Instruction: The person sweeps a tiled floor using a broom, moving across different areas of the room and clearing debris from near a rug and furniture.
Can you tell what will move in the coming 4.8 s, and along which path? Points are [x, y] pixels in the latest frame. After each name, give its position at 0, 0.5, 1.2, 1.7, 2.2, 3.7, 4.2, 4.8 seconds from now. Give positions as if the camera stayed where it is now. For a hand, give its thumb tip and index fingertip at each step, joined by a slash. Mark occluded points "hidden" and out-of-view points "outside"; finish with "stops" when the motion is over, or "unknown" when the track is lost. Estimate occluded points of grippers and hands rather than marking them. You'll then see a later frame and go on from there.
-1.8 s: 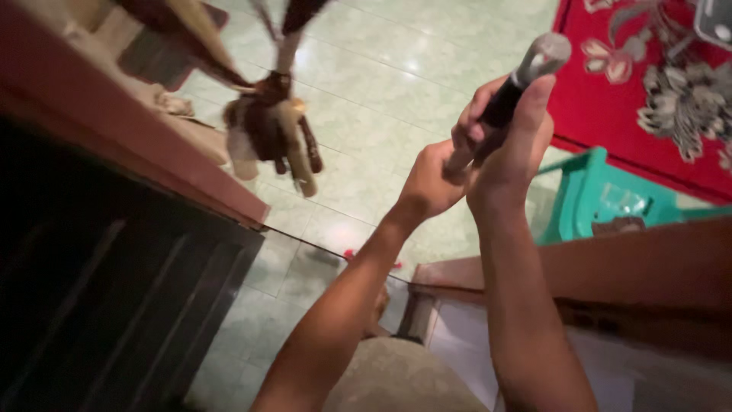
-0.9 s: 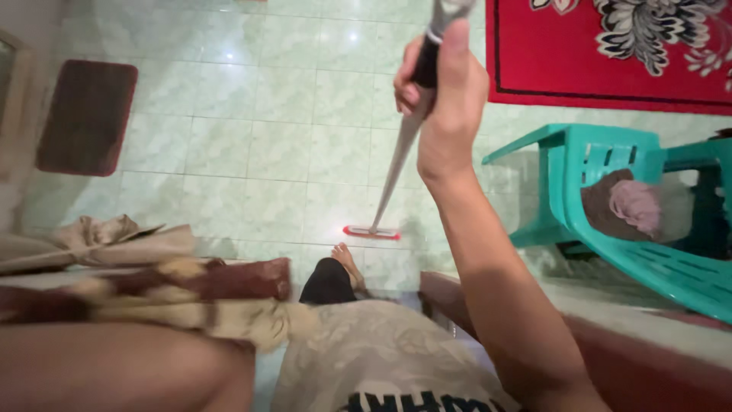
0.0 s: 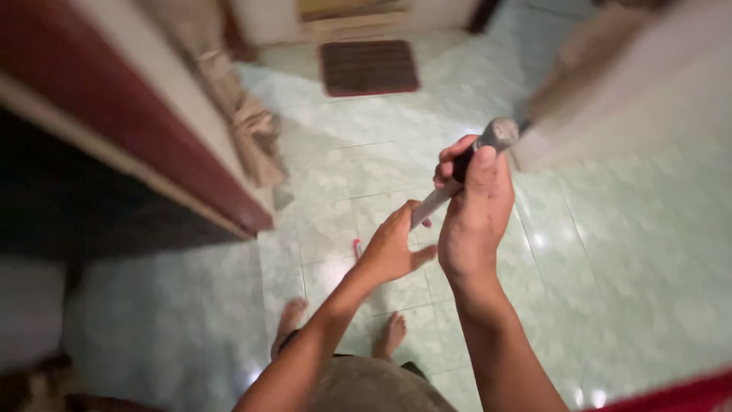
broom with red bristles and grey handle: [426, 208] [412, 362] outside outside outside outside outside [320, 392]
left hand: [442, 240]/[430, 212] [404, 332]/[401, 318] outside outside outside outside outside/[378, 402] [323, 368]/[337, 351]
right hand: [487, 148]/[455, 152] [473, 368]/[462, 365] outside outside outside outside outside [334, 410]/outside

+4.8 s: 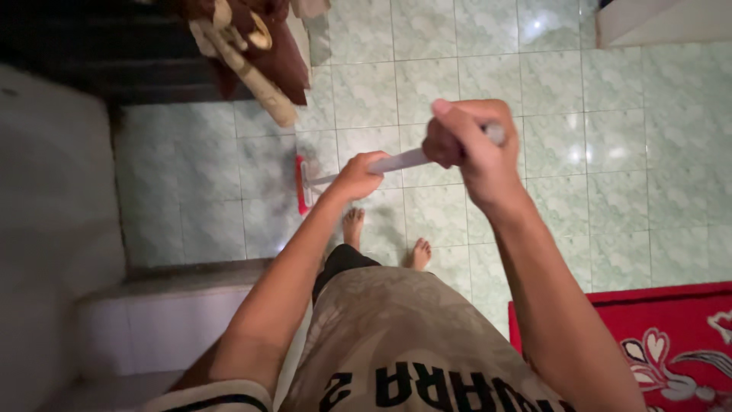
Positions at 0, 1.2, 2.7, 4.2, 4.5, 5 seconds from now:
broom with red bristles and grey handle: [387, 165] [442, 113] outside outside outside outside
left hand: [376, 175]/[392, 162] [434, 138]/[447, 126] [481, 40]/[487, 35] outside outside outside
right hand: [440, 103]/[458, 155] outside/[552, 59] outside outside outside outside

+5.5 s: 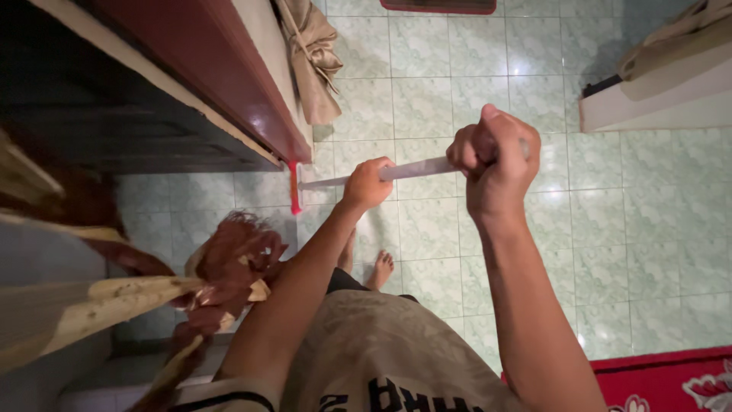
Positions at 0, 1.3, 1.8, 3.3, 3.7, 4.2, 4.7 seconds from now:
broom with red bristles and grey handle: [400, 172] [465, 139] [429, 75] outside outside outside outside
left hand: [385, 180]/[394, 171] [455, 156]/[459, 149] [408, 104]/[413, 93] [416, 22]/[424, 14] outside outside outside
right hand: [492, 111]/[499, 159] [643, 12]/[619, 95] outside outside outside outside outside

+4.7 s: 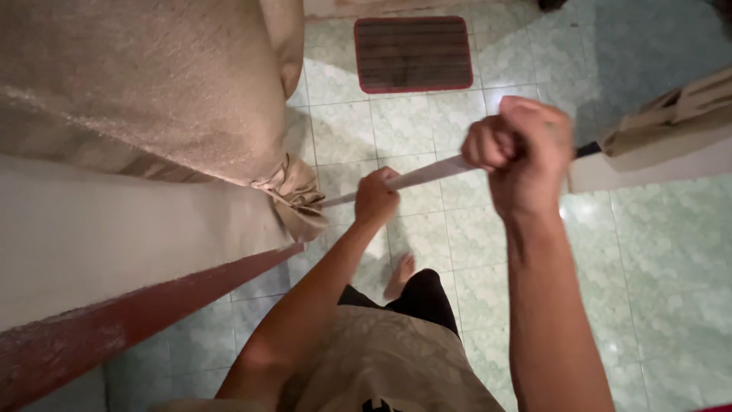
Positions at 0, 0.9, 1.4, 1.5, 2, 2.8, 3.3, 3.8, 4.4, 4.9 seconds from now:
broom with red bristles and grey handle: [407, 180] [580, 15] outside outside outside outside outside outside outside outside
left hand: [390, 186]/[398, 180] [516, 61]/[524, 51] outside outside outside outside outside outside outside [315, 13]/[310, 25]
right hand: [509, 102]/[522, 152] outside outside outside outside outside outside outside outside outside

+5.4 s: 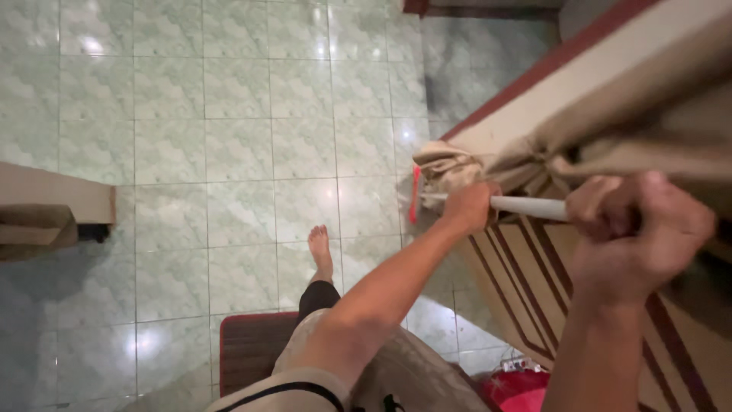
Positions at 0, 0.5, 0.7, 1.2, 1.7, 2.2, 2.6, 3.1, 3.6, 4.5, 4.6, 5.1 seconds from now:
broom with red bristles and grey handle: [506, 204] [384, 104] [395, 83] [397, 63] [386, 25] [455, 38] [491, 31] outside outside outside outside outside
left hand: [486, 204]/[494, 196] [384, 127]/[386, 117] [397, 111]/[402, 98] [399, 100]/[396, 93] [385, 63]/[380, 51] [460, 85]/[461, 81] [479, 82]/[485, 83] [440, 34]/[440, 30] outside outside outside outside
right hand: [652, 184]/[629, 236] [509, 12]/[482, 72] outside/[519, 40] outside outside outside outside outside outside outside outside outside

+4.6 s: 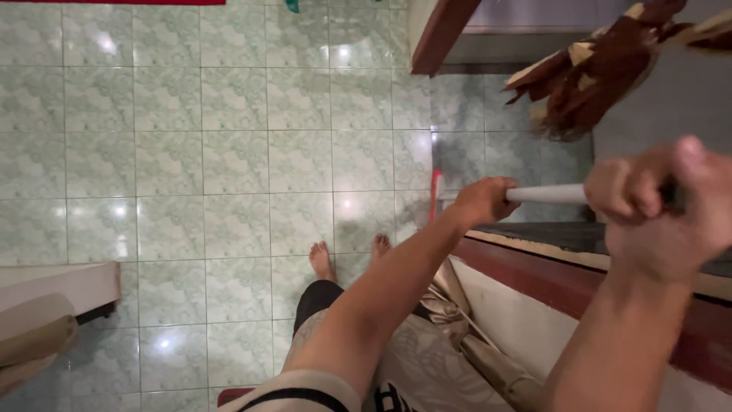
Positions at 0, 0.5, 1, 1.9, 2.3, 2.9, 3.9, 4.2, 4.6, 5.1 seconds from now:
broom with red bristles and grey handle: [524, 195] [489, 196] [402, 174] [478, 40] outside outside outside outside outside outside
left hand: [515, 204]/[516, 198] [478, 204]/[479, 198] [387, 176]/[386, 172] [477, 84]/[477, 80] [402, 44]/[402, 43] outside outside outside outside outside
right hand: [689, 151]/[655, 212] [585, 156]/[567, 207] [514, 124]/[504, 177] outside outside outside outside outside outside outside

